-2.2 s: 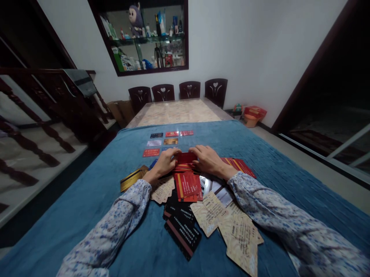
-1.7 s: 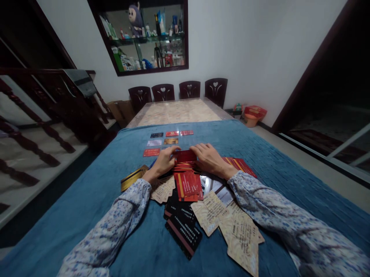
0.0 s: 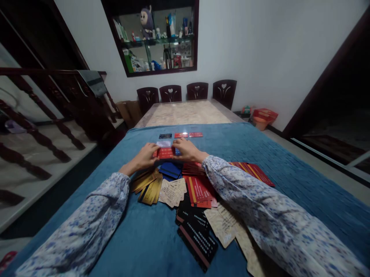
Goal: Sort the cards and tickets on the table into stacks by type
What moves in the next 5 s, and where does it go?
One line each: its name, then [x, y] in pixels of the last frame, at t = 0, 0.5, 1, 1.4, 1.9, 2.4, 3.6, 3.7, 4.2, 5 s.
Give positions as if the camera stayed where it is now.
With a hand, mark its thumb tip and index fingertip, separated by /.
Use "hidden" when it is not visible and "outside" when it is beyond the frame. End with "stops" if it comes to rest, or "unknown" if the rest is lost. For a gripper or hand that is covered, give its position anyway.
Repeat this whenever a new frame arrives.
red card: [166, 152] [161, 152] [161, 153] [161, 153] [161, 153] [160, 154] [157, 156] stops
left hand: [157, 158]/[162, 151] [153, 158]/[158, 150] [152, 158]/[158, 153] [152, 158]/[158, 154] [153, 158]/[158, 153] [153, 158]/[158, 154] [134, 182]/[139, 177] [133, 185]/[138, 180] [135, 193]/[138, 186] [133, 190]/[135, 191]
right hand: [173, 158]/[173, 151] [167, 158]/[169, 152] [167, 158]/[169, 153] [167, 158]/[169, 154] [167, 158]/[167, 154] [167, 158]/[167, 154] [154, 174]/[150, 169] [152, 177]/[148, 172] [151, 185]/[149, 180] [147, 179]/[148, 179]

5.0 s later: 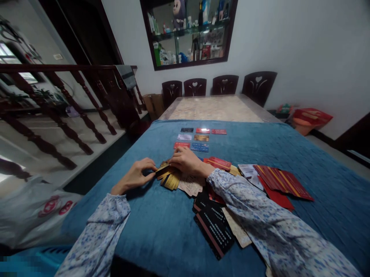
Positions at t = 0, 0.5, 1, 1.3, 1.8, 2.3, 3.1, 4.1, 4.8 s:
gold card: [164, 168] [164, 163] [164, 160] [165, 157] [168, 156] [165, 159] [163, 158] [167, 150] [182, 143]
left hand: [156, 173]/[158, 174] [154, 166]/[157, 167] [154, 162]/[156, 163] [156, 162]/[157, 163] [156, 160]/[158, 159] [158, 162]/[160, 161] [157, 163]/[155, 156] [159, 158]/[161, 147] [174, 150]/[178, 139]
right hand: [169, 165]/[169, 166] [173, 160]/[170, 162] [175, 161]/[173, 161] [173, 158]/[172, 158] [170, 154]/[168, 153] [169, 156]/[166, 156] [175, 157]/[169, 151] [177, 155]/[172, 144] [191, 149]/[187, 138]

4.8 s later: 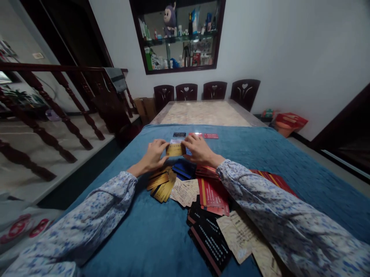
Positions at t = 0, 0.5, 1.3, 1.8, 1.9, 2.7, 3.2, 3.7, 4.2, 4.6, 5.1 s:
gold card: [175, 149] [187, 144] [194, 142] stops
left hand: [167, 156]/[170, 145] [179, 150]/[183, 143] [186, 146]/[190, 142] [186, 145]/[189, 143] [186, 145]/[189, 143] [186, 146]/[188, 145] [186, 145]/[189, 145] [186, 145]/[190, 144] [191, 153]/[196, 150] [200, 163]/[204, 160] [204, 170]/[208, 171]
right hand: [184, 155]/[180, 144] [194, 150]/[194, 145] [199, 147]/[199, 144] [199, 145]/[200, 144] [199, 146]/[200, 144] [200, 145]/[200, 145] [200, 145]/[200, 145] [201, 145]/[200, 142] [209, 150]/[207, 147] [213, 162]/[212, 159] [215, 174]/[217, 173]

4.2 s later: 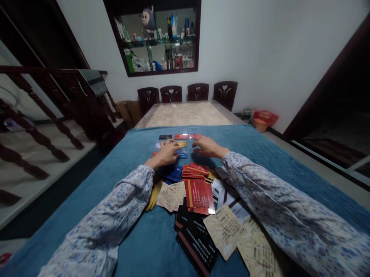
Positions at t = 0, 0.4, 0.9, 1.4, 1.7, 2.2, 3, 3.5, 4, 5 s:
red card: [195, 168] [195, 168] [197, 168] [198, 168] [199, 166] [198, 165] [199, 163] [196, 158] [194, 156] [173, 152]
left hand: [177, 156]/[182, 152] [186, 165]/[191, 162] [191, 172]/[194, 172] [193, 175]/[193, 176] [193, 171]/[195, 174] [186, 164]/[195, 162] [186, 167]/[193, 160] [183, 163]/[190, 156] [183, 164]/[188, 152] [162, 159]/[169, 148]
right hand: [195, 151]/[193, 149] [199, 162]/[198, 160] [201, 175]/[204, 173] [208, 174]/[205, 175] [209, 169]/[205, 173] [207, 161]/[202, 163] [207, 160]/[202, 156] [205, 165]/[199, 155] [204, 159]/[199, 151] [182, 158]/[180, 151]

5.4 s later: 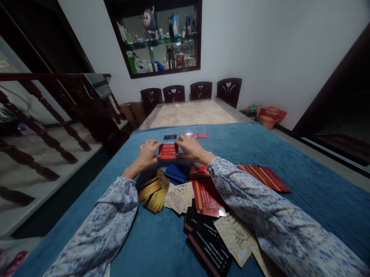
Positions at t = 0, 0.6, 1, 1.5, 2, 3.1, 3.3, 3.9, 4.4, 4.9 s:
red card: [168, 149] [163, 152] [164, 154] [164, 154] [164, 154] [163, 156] [165, 156] stops
left hand: [158, 156]/[164, 146] [157, 159]/[162, 151] [158, 161]/[163, 153] [158, 161]/[163, 154] [159, 160]/[163, 154] [160, 159]/[163, 157] [160, 158]/[163, 157] [165, 165]/[172, 159] [170, 178]/[177, 169] [172, 178]/[177, 174]
right hand: [177, 155]/[177, 148] [172, 157]/[173, 152] [173, 159]/[174, 154] [173, 159]/[174, 155] [173, 158]/[173, 155] [173, 157]/[173, 153] [174, 157]/[173, 152] [183, 168]/[182, 162] [180, 182]/[183, 172] [182, 182]/[185, 174]

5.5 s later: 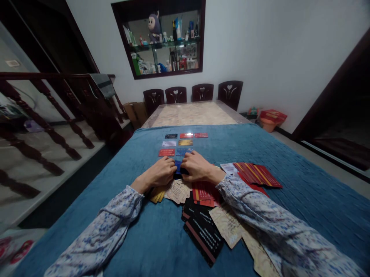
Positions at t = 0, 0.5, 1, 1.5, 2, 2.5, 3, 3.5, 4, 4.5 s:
blue card: [178, 165] [178, 164] [177, 161] [177, 161] [176, 159] [177, 156] [178, 154] [179, 153] [181, 148] [184, 149]
left hand: [174, 173]/[174, 175] [175, 167]/[174, 172] [167, 162]/[174, 160] [167, 163]/[174, 160] [166, 162]/[173, 156] [167, 160]/[172, 152] [168, 160]/[173, 148] [169, 159]/[175, 148] [172, 154]/[178, 144] [174, 154]/[180, 149]
right hand: [184, 176]/[185, 172] [186, 171]/[184, 169] [186, 162]/[186, 163] [188, 162]/[181, 157] [187, 162]/[181, 154] [188, 162]/[181, 152] [187, 160]/[184, 150] [188, 159]/[184, 150] [188, 154]/[186, 145] [191, 155]/[190, 149]

